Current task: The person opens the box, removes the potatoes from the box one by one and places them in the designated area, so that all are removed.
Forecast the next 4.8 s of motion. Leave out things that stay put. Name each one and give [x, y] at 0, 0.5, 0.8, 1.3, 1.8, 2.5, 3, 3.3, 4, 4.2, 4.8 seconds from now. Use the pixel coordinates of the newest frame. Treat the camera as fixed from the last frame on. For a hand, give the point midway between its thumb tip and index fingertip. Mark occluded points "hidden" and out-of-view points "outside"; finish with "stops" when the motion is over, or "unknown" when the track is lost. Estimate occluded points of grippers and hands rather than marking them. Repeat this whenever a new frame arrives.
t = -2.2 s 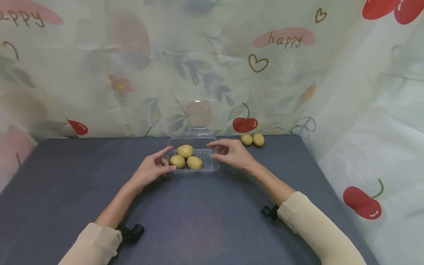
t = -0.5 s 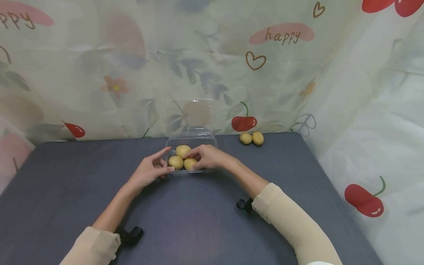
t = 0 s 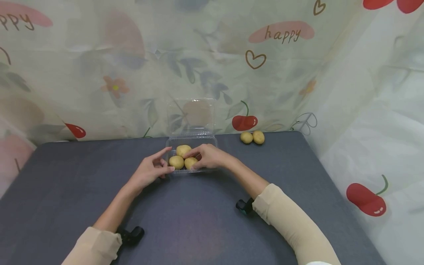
small yellow potato: [191, 163] [192, 160] [195, 153] [201, 145] [210, 144] [224, 145] [236, 145] [242, 146] [250, 149] stops
right hand: [189, 163] [190, 158] [192, 152] [199, 144] [207, 142] [221, 141] [233, 143] [239, 144] [246, 146] stops

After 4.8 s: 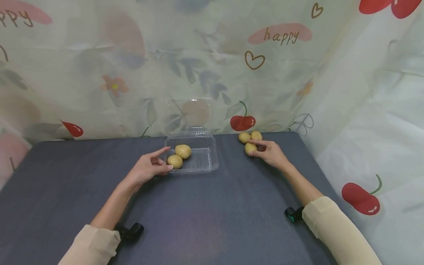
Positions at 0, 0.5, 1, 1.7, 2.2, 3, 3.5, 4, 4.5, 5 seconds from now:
right hand: [247, 146] [246, 146] [248, 145] [253, 140] [245, 138] [221, 139] [207, 140] [196, 142] [188, 144] [183, 148]

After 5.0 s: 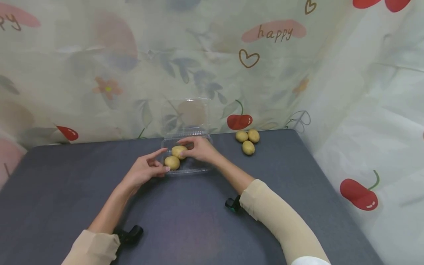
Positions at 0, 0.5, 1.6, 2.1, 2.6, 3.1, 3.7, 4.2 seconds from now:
small yellow potato: [180, 152] [180, 152] [180, 151] [184, 147] [190, 143] [197, 142] [210, 140] [225, 139]
right hand: [180, 148] [180, 148] [179, 148] [182, 145] [188, 142] [196, 141] [209, 140] [223, 138]

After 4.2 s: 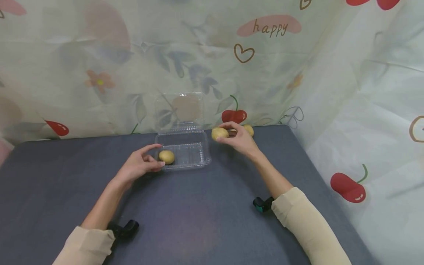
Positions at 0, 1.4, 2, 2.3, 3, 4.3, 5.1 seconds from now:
small yellow potato: [220, 135] [252, 137] [255, 139] [256, 141] stops
right hand: [218, 134] [249, 135] [252, 138] [253, 139] [253, 141] [245, 132] [222, 138]

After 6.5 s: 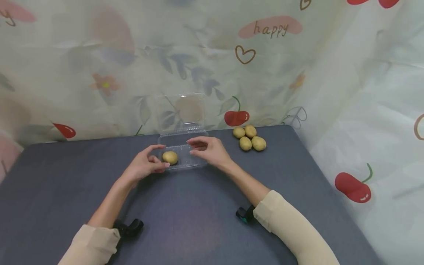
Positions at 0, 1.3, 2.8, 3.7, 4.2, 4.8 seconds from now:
small yellow potato: [170, 158] [170, 157] [173, 149] [186, 143] [201, 138] [210, 138]
right hand: [190, 147] [173, 153] [171, 150] [185, 143] [199, 139] [208, 138]

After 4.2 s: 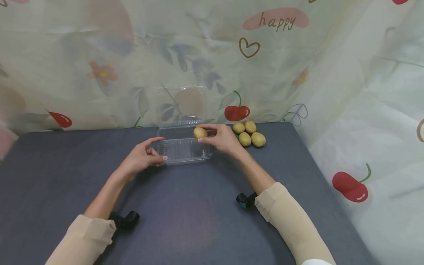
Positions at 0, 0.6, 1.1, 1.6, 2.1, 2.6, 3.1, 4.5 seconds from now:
small yellow potato: [200, 133] [209, 133] [223, 135] [231, 138] [240, 141] [249, 146] [254, 149] [251, 151]
right hand: [198, 134] [208, 133] [220, 135] [228, 138] [237, 141] [246, 145] [251, 147] [252, 147]

